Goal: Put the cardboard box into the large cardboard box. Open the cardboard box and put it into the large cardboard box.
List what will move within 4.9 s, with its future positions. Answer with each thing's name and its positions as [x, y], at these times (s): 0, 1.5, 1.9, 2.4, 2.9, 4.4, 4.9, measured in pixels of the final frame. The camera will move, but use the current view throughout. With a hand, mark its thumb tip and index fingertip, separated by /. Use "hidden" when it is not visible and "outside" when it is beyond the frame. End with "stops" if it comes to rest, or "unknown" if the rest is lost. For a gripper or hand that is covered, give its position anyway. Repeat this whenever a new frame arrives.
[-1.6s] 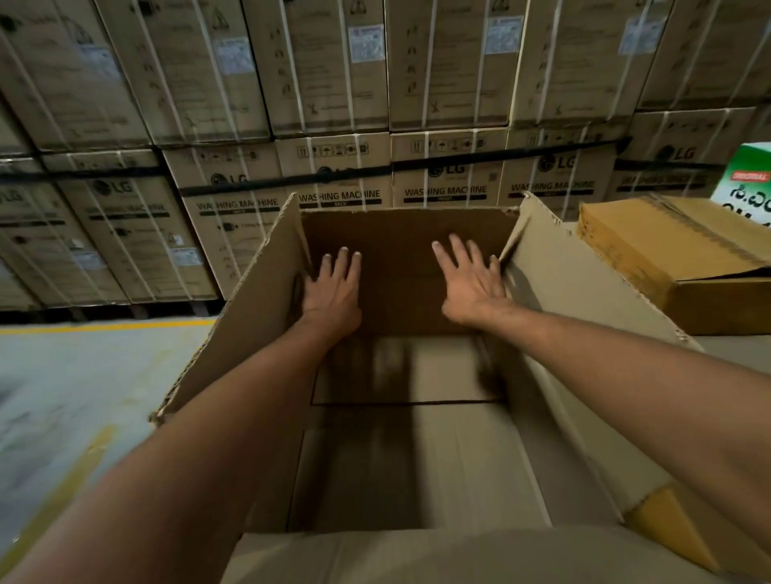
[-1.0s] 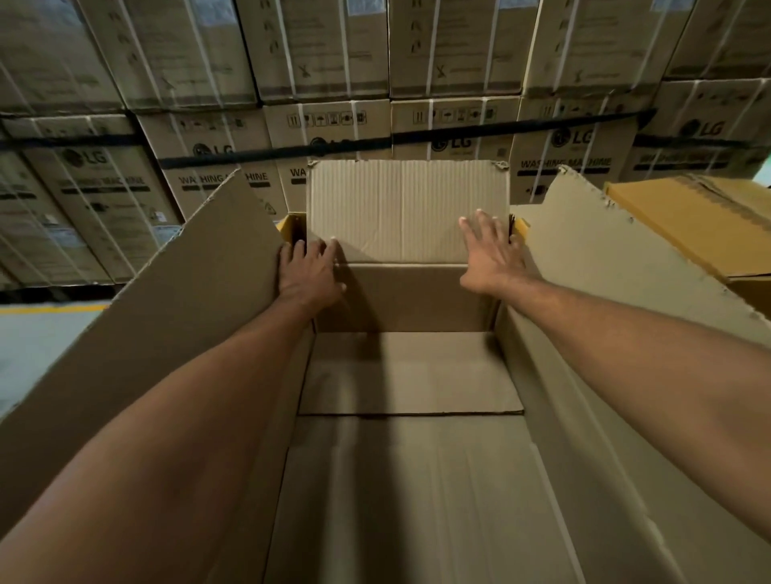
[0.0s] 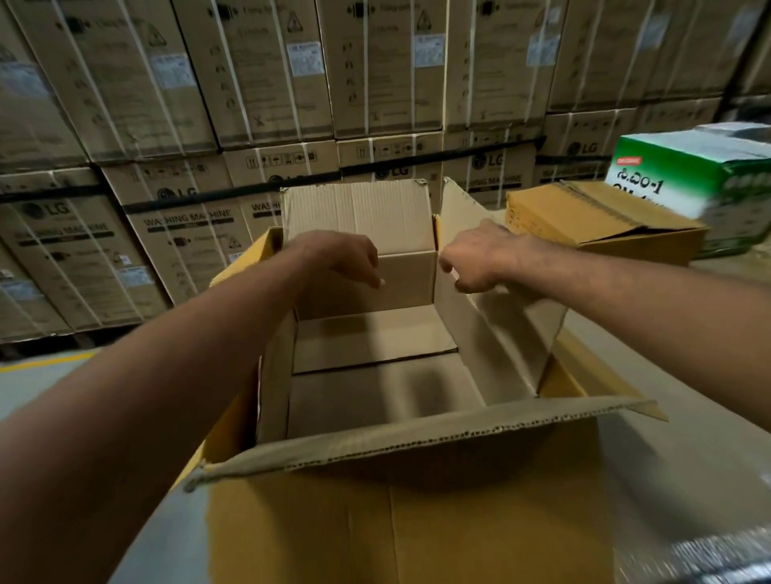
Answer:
open brown cardboard box: [379, 349] [370, 325] [380, 340] [385, 343] [405, 339] [267, 293] [267, 293]
left hand: [379, 286]/[370, 268] [207, 309]/[200, 287] [255, 307]/[257, 288] [320, 309]/[317, 292] [441, 245]/[415, 210] [741, 250]/[703, 247] [645, 241]/[615, 224]
right hand: [459, 282]/[455, 276] [522, 269]/[518, 253] [533, 266]/[535, 244] [490, 274]/[488, 256] [517, 248]/[516, 235] [734, 269]/[729, 253] [677, 224]/[678, 214]

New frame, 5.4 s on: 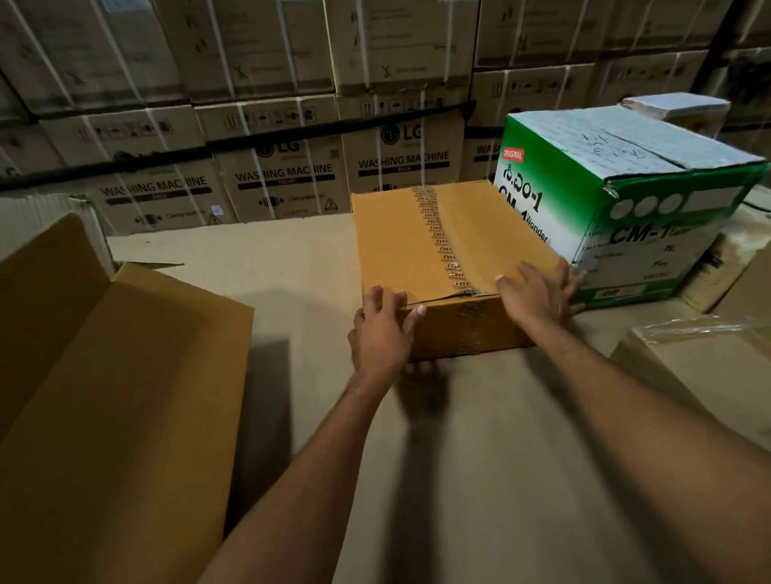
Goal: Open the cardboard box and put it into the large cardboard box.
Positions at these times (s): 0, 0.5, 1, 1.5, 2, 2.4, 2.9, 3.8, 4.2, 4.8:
orange cardboard box with printed tape: [452, 259] [445, 307] [453, 322] outside outside outside outside outside outside outside
left hand: [418, 307]/[401, 300] [366, 336]/[326, 341] [367, 404]/[315, 385] outside unknown
right hand: [496, 281]/[516, 267] [524, 325]/[575, 328] [562, 386]/[606, 383] outside outside outside outside unknown

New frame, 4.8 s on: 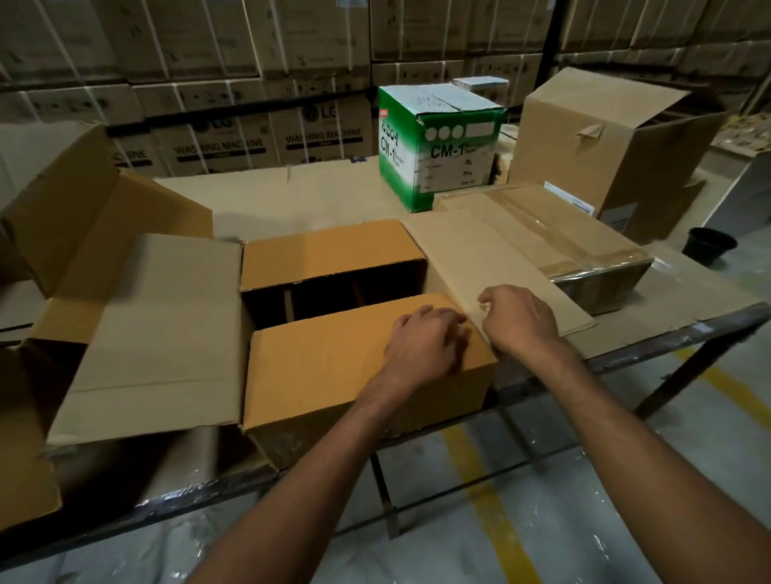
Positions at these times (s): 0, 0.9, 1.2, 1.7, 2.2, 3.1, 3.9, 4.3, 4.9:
orange cardboard box with printed tape: [349, 325] [338, 331] [342, 356] [352, 357] [341, 334] [339, 324] [337, 338] [352, 366] [359, 404]
left hand: [447, 324]/[451, 309] [340, 324]/[328, 343] [355, 450]/[349, 438] [336, 321]/[327, 324] [313, 269]/[293, 221] [280, 254]/[259, 226] [258, 387]/[261, 329] [245, 439]/[243, 362] [267, 459]/[248, 491]
right hand: [486, 308]/[473, 297] [400, 305]/[429, 329] [412, 438]/[398, 443] [351, 317]/[345, 309] [354, 266]/[353, 221] [355, 249]/[354, 213] [469, 343]/[473, 303] [480, 384]/[494, 335] [496, 420]/[523, 372]

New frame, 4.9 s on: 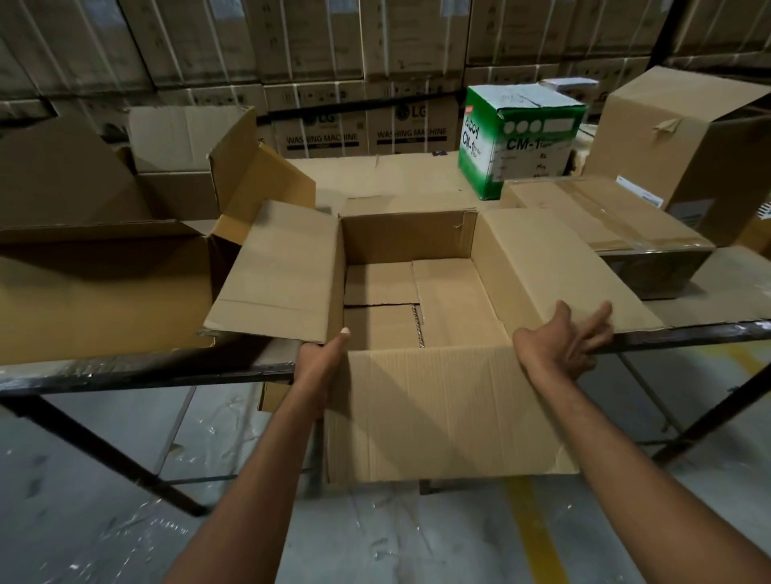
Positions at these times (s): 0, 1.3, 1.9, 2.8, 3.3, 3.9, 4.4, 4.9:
orange cardboard box with printed tape: [416, 307] [411, 320] [416, 257] outside outside [80, 169] [102, 177] [113, 201]
left hand: [348, 329]/[331, 353] [330, 318]/[325, 285] [305, 256]/[317, 221] outside outside outside [35, 166]/[35, 168] [58, 195]/[45, 194]
right hand: [522, 340]/[553, 309] [519, 325]/[521, 318] [542, 253]/[547, 246] outside outside [184, 146]/[190, 148] [182, 148]/[198, 159] [185, 184]/[196, 182]

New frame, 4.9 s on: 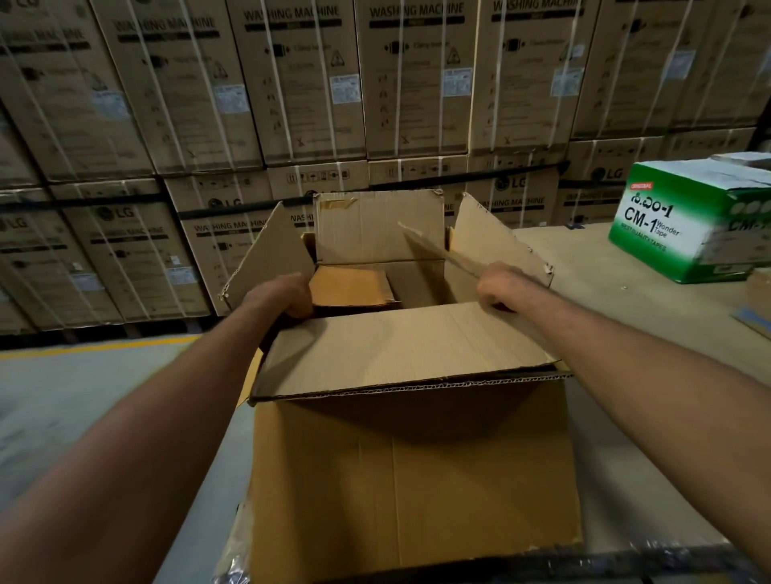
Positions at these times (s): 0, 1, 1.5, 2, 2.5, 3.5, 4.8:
orange cardboard box with printed tape: [398, 319] [384, 322] [382, 319] [391, 313] [391, 313] [390, 305] [428, 309]
left hand: [324, 310]/[306, 308] [324, 284]/[320, 242] [287, 326]/[303, 310] [344, 376]/[339, 358] [360, 361]/[355, 353] [463, 316]/[452, 296] outside
right hand: [483, 296]/[492, 292] [495, 275]/[493, 251] [488, 316]/[484, 314] [397, 370]/[386, 366] [392, 347]/[400, 347] [519, 285]/[516, 270] outside

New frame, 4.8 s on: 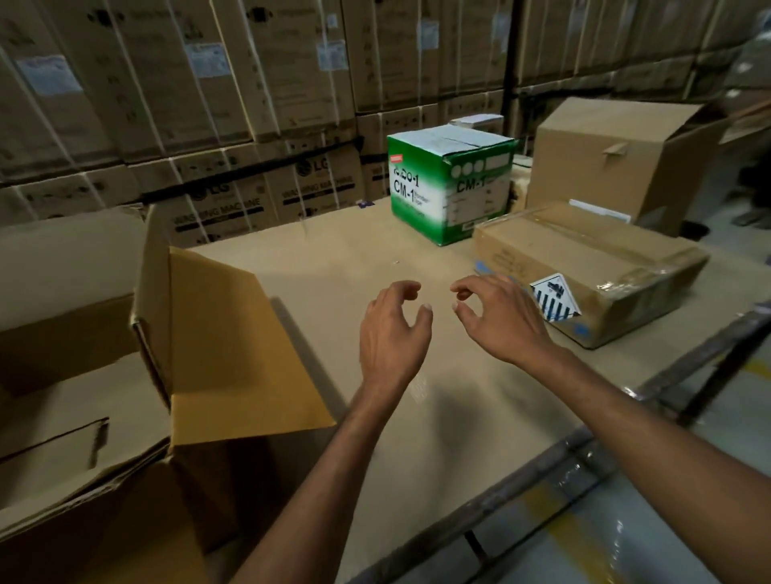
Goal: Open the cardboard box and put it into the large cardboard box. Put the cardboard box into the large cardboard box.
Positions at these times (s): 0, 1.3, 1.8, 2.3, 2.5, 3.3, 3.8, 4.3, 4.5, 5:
clear-taped brown cardboard box: [590, 267] [606, 243] [566, 254] [548, 255] [537, 262] [475, 286] [468, 293] [500, 244] [497, 197] [291, 141]
left hand: [433, 300]/[424, 282] [581, 270]/[554, 258] [511, 273]/[481, 278] [482, 281]/[485, 295] [464, 292]/[476, 306] [382, 319]/[410, 332] [372, 330]/[395, 341] [360, 317]/[392, 316] [313, 282]/[341, 277] outside/[115, 222]
right hand: [464, 302]/[460, 287] [631, 239]/[651, 234] [600, 247]/[589, 251] [587, 243]/[571, 260] [580, 251]/[564, 273] [528, 261]/[498, 300] [526, 266]/[493, 299] [550, 236]/[528, 255] [562, 167]/[511, 197] [441, 91]/[386, 144]

